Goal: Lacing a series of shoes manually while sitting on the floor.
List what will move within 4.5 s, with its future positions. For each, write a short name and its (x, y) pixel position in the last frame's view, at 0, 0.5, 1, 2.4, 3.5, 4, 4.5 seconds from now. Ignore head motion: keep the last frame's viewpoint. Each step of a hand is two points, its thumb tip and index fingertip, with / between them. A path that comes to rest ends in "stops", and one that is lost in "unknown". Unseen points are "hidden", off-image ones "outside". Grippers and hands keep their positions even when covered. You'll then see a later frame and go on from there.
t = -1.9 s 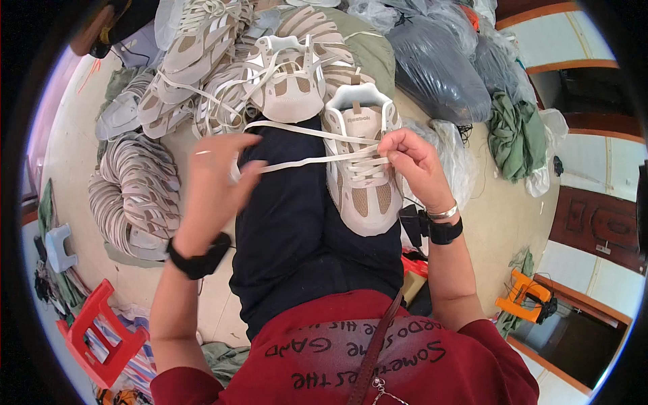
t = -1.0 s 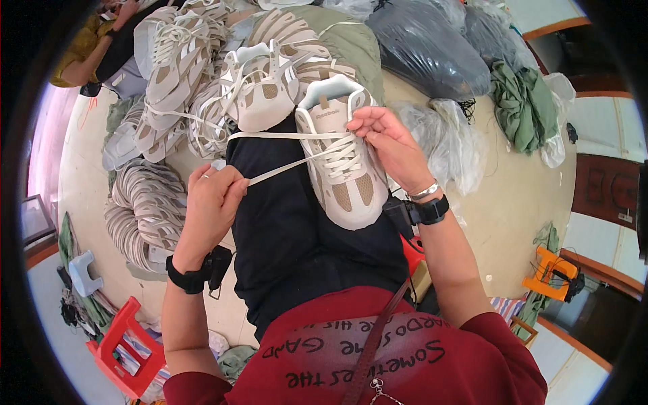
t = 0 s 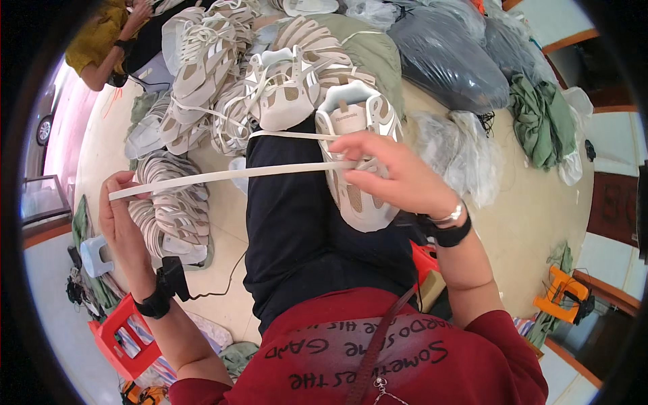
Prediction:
flat cream shoelace: (263, 170) (353, 175) (368, 163) (385, 183) (357, 151) (356, 149) (342, 141)
left hand: (112, 181)/(129, 172) (179, 165)/(191, 162) (360, 210)/(363, 206) (360, 230)/(350, 217) (348, 154)/(345, 158) (346, 150)/(349, 139) (321, 144)/(314, 138)
right hand: (354, 180)/(336, 153) (533, 174)/(529, 154) (384, 201)/(389, 180) (374, 223)/(379, 217) (367, 155)/(369, 148) (365, 151)/(363, 142) (366, 150)/(365, 143)

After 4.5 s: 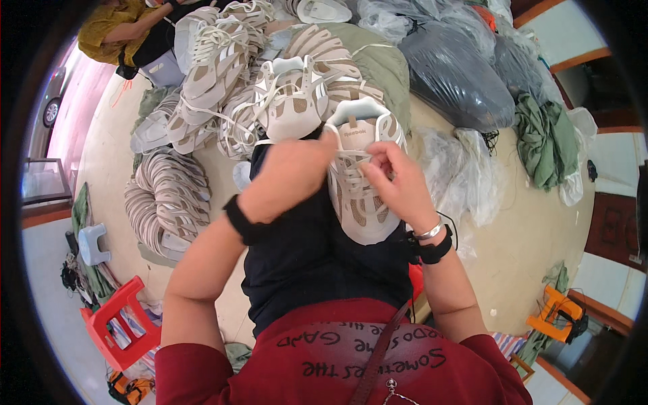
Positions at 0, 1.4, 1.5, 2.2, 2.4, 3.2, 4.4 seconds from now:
beige and white sneaker upper: (360, 170) (369, 171) (369, 171) (367, 171) (367, 170) (368, 174) (293, 190)
flat cream shoelace: (349, 155) (348, 156) (348, 156) (295, 168) (295, 167) (285, 185) (229, 290)
left hand: (329, 156)/(323, 149) (330, 161)/(322, 161) (325, 156)/(317, 157) (184, 186)/(182, 194) (191, 187)/(189, 196) (157, 230)/(162, 226) (205, 365)/(200, 360)
right hand: (372, 166)/(373, 158) (385, 164)/(379, 151) (385, 164)/(378, 151) (381, 168)/(373, 155) (379, 165)/(375, 158) (365, 151)/(369, 146) (260, 191)/(249, 186)

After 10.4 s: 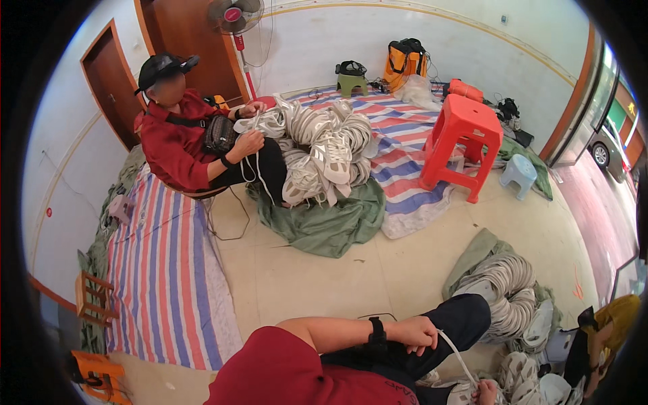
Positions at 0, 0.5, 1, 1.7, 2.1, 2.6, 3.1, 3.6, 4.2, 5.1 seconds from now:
beige and white sneaker upper: (466, 394) (466, 394) (466, 393) outside outside outside outside outside outside outside
flat cream shoelace: (457, 353) (453, 351) (457, 355) (458, 377) (470, 380) (476, 374) (474, 363) (449, 385) (453, 383) (456, 394)
left hand: (428, 341)/(432, 348) (429, 343)/(432, 350) (427, 344)/(431, 350) (436, 346)/(436, 352) (518, 259)/(523, 259) (561, 260)/(565, 254) (562, 276)/(566, 268) (535, 284)/(538, 277) (495, 281)/(498, 279) (458, 350)/(468, 348)
right hand: (484, 380)/(480, 384) (484, 382)/(479, 388) (485, 383)/(482, 388) outside outside outside outside outside outside outside

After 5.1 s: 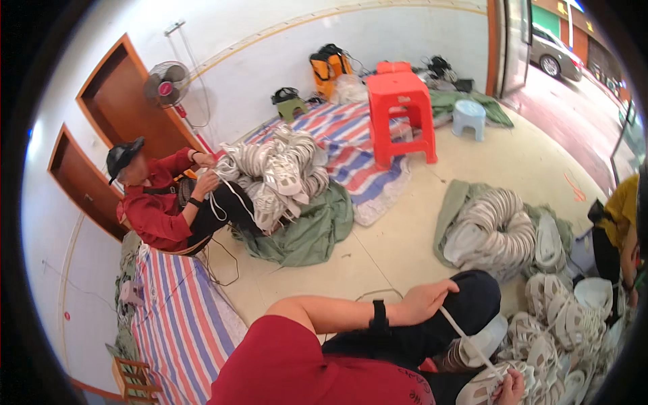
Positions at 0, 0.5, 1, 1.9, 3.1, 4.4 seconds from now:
flat cream shoelace: (466, 337) (475, 338) (468, 334) (470, 334) (471, 336) (445, 338)
left hand: (445, 293)/(455, 288) (452, 307)/(460, 304) (448, 302)/(457, 297) (449, 300)/(456, 297) (448, 301)/(456, 296) (264, 190)/(260, 187)
right hand: (511, 374)/(509, 369) (517, 369)/(510, 378) stops

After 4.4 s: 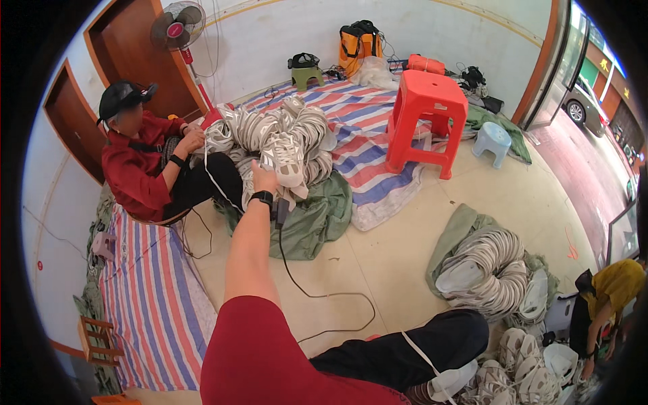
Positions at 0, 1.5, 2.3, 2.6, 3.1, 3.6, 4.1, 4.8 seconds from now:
flat cream shoelace: (425, 358) (425, 358) (425, 358) (415, 398) outside outside (431, 394) (434, 349)
left hand: (273, 170)/(268, 165) (416, 377)/(406, 378) (414, 396)/(410, 396) outside outside outside outside (500, 285)/(493, 281)

